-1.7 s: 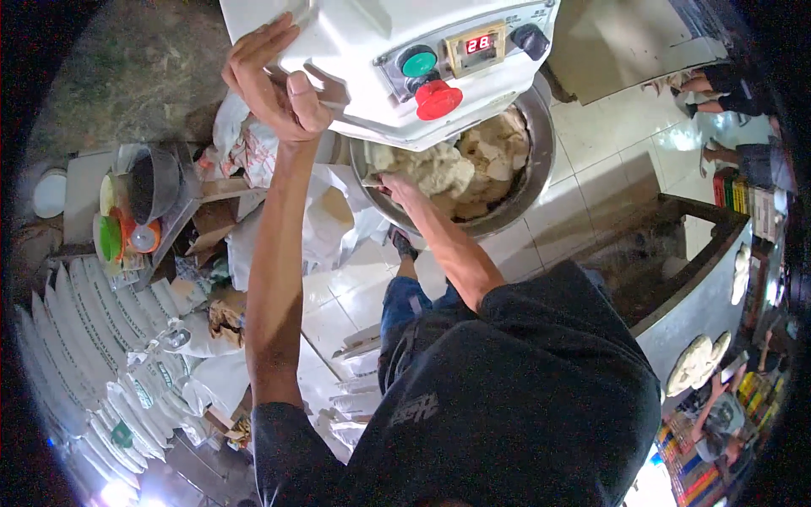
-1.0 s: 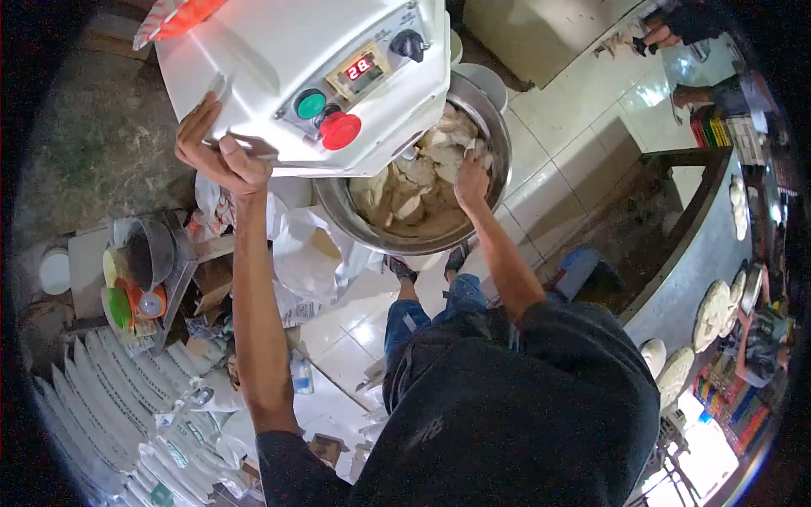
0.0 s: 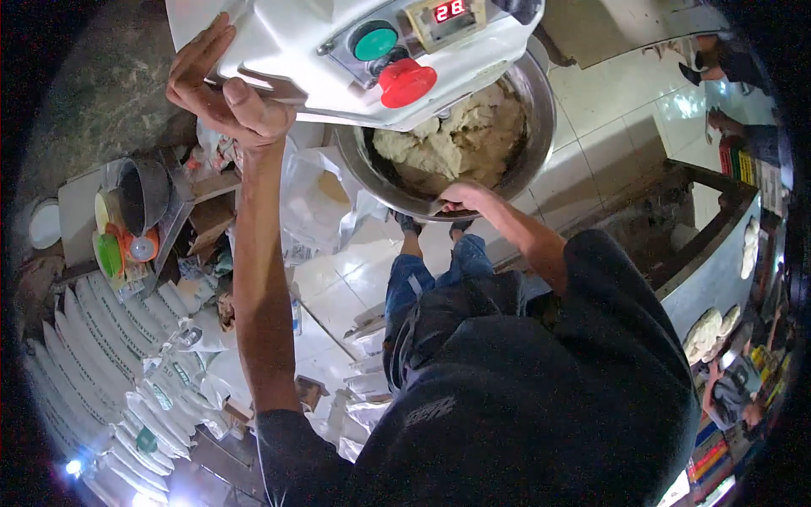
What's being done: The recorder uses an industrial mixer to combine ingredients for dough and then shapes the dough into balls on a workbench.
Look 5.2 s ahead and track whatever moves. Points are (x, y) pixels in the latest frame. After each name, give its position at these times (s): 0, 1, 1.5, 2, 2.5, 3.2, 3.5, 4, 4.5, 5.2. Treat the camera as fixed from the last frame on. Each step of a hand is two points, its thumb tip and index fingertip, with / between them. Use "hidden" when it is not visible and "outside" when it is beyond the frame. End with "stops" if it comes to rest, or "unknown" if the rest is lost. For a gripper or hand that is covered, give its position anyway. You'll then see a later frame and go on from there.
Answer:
white dough scraper: (437, 207) (499, 130) (508, 144) (540, 167) outside outside outside hidden hidden hidden
green plastic bag: hidden hidden hidden hidden (458, 494) (488, 454) (485, 446) (485, 443) (487, 441) (477, 432)
left hand: (239, 84)/(236, 35) (287, 36)/(279, 5) (344, 21)/outside (361, 23)/outside (350, 21)/outside (540, 284)/(549, 272) (499, 414)/(514, 417) (469, 400)/(487, 406) (472, 409)/(485, 413) (601, 282)/(607, 281)
right hand: (436, 200)/(437, 204) (468, 145)/(474, 141) (512, 157)/(528, 146) (554, 163)/(563, 167) outside (489, 415)/(481, 427) (485, 411)/(478, 418) (471, 422)/(481, 410) (476, 415)/(464, 423) (527, 403)/(524, 402)

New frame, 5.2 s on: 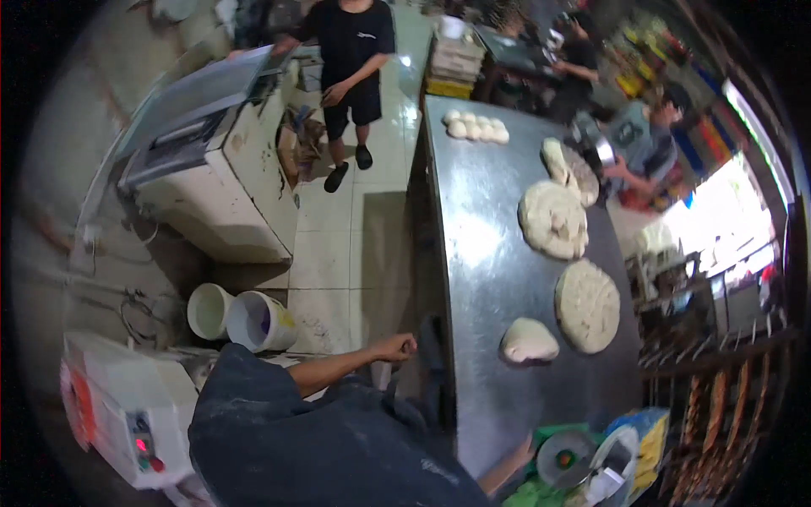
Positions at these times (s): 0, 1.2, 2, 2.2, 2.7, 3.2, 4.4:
large dough lump: (530, 341) (518, 334) (510, 350) (512, 352) (486, 342) (509, 394) (504, 407)
left hand: (410, 356)/(414, 348) (524, 315)/(521, 311) (538, 333)/(526, 330) (536, 330)/(524, 331) (516, 318)/(515, 322) (503, 269)/(499, 269) (517, 371)/(515, 358)
right hand: (532, 435)/(534, 435) (532, 339)/(523, 323) (537, 361)/(531, 369) (515, 345)/(526, 360) (526, 326)/(511, 325) (529, 462)/(533, 476) (516, 375)/(530, 383)

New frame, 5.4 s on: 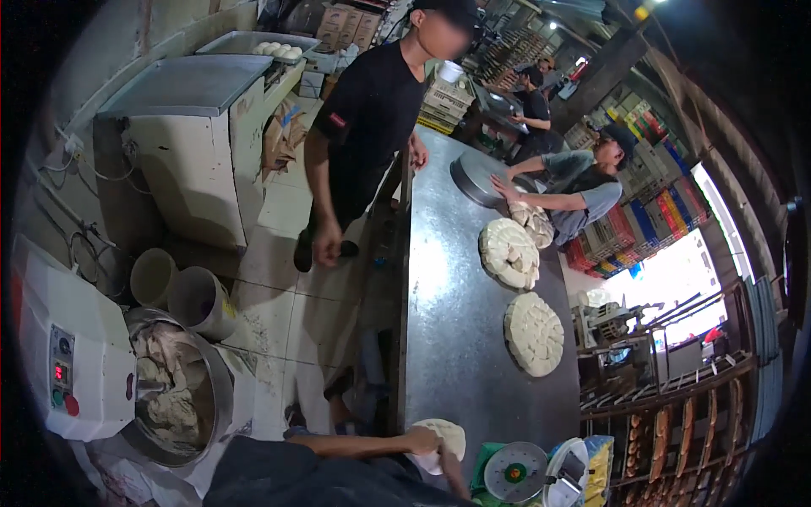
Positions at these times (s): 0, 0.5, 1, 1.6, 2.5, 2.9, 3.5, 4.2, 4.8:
large dough lump: (440, 444) (465, 415) (454, 414) (455, 458) (460, 463) stops
left hand: (439, 440)/(442, 434) (487, 398)/(483, 389) (470, 405)/(466, 395) (479, 386)/(469, 386) (454, 330)/(449, 325) (447, 228)/(447, 232) (458, 230)/(459, 230) (465, 284)/(469, 294) (405, 346)/(399, 348)
right hand: (440, 445)/(438, 450) (490, 430)/(486, 436) (483, 409)/(472, 422) (472, 454)/(492, 471) (471, 406)/(462, 410) (475, 398)/(469, 402) (469, 398)/(462, 402) (466, 412)/(459, 419) (504, 375)/(505, 386)

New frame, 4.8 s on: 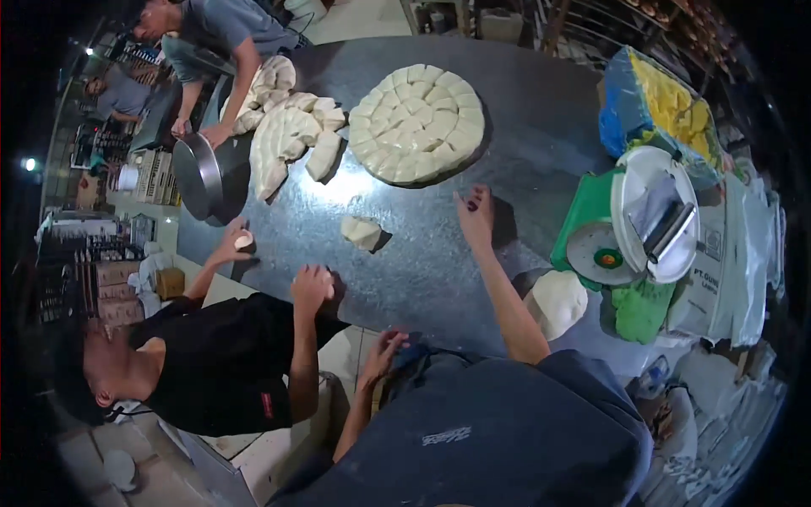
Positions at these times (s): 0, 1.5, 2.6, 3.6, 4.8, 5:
small dough ball: hidden (387, 236) (420, 270) (396, 274) (386, 243) (397, 240)
small dough ball: hidden (482, 290) (496, 293) (479, 295) (489, 267) (489, 258)
left hand: (398, 334)/(402, 330) (401, 256)/(384, 249) (427, 290)/(413, 266) (426, 274)/(414, 271) (406, 236)/(397, 232) (410, 237)/(402, 236)
right hand: (455, 194)/(471, 188) (486, 251)/(481, 245) (490, 289)/(508, 272) (476, 274)/(485, 279) (494, 256)/(505, 254) (488, 256)/(499, 259)

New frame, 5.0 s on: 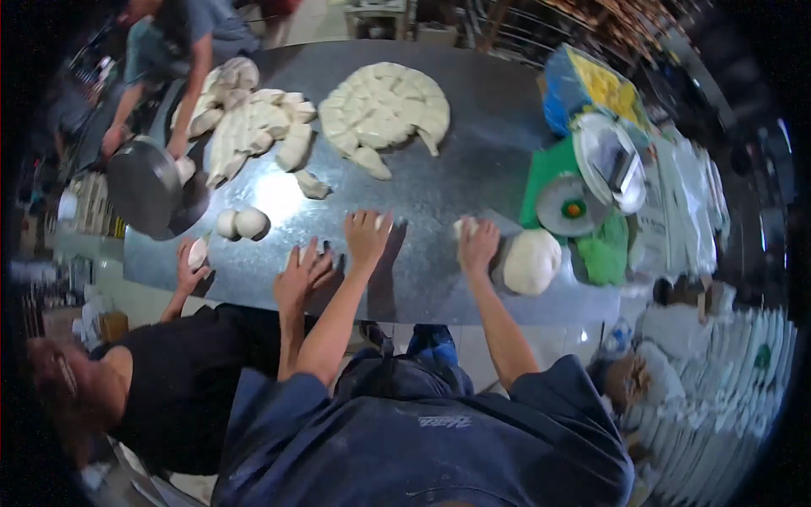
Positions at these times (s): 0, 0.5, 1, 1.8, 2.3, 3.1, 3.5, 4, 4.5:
small dough ball: (374, 224) (380, 252) (368, 234) (351, 236) (356, 253) (349, 242) (387, 295) (371, 258) (363, 262)
small dough ball: (466, 229) (509, 268) (441, 245) (452, 250) (459, 262) (471, 239) (437, 293) (435, 258) (443, 285)
left hand: (387, 219)/(378, 220) (387, 236)/(374, 242) (374, 210)/(365, 221) (357, 215)/(347, 213) (367, 241)/(355, 231) (355, 231)/(345, 227) (398, 293)/(383, 277) (381, 257)/(369, 245) (374, 256)/(355, 246)
right hand: (462, 230)/(473, 232) (511, 245)/(530, 247) (436, 234)/(446, 229) (446, 236)/(455, 232) (459, 246)/(473, 242) (462, 226)/(473, 224) (430, 290)/(445, 278) (431, 257)/(437, 252) (438, 277)/(454, 262)

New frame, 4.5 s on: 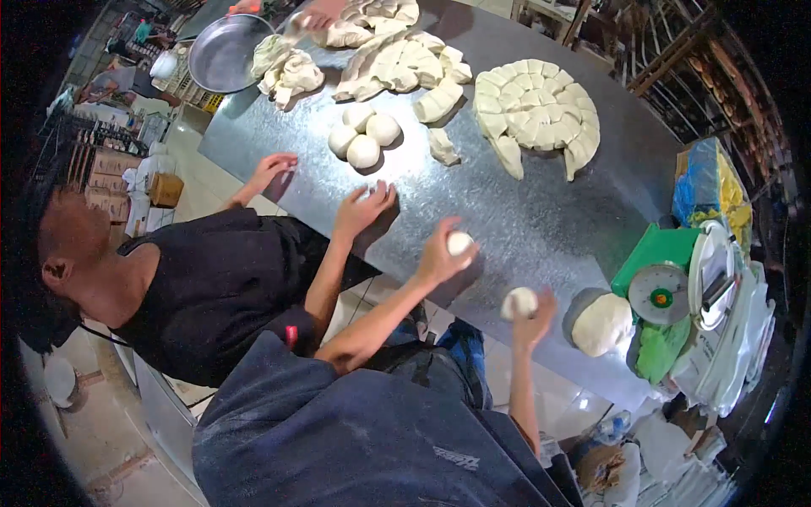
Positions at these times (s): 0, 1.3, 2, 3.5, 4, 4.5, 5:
small dough ball: (459, 245) (475, 276) (518, 220) stops
small dough ball: (520, 304) (498, 291) (542, 237) stops
small dough ball: (508, 156) (508, 156) (508, 156) (423, 230) (424, 270) (417, 238) (432, 265)
small dough ball: hidden (581, 156) (584, 162) (542, 306) (526, 320) (560, 299) (522, 305)
left hand: (473, 245)/(459, 226) (471, 292)/(484, 252) (507, 184)/(478, 154) (431, 227)/(413, 210) (441, 262)/(427, 258) (426, 226)/(414, 211) (436, 260)/(429, 242)
right hand: (518, 294)/(539, 287) (487, 300)/(515, 277) (565, 169)/(580, 163) (533, 304)/(547, 303) (516, 300)/(522, 308) (558, 280)/(559, 285) (519, 301)/(534, 306)

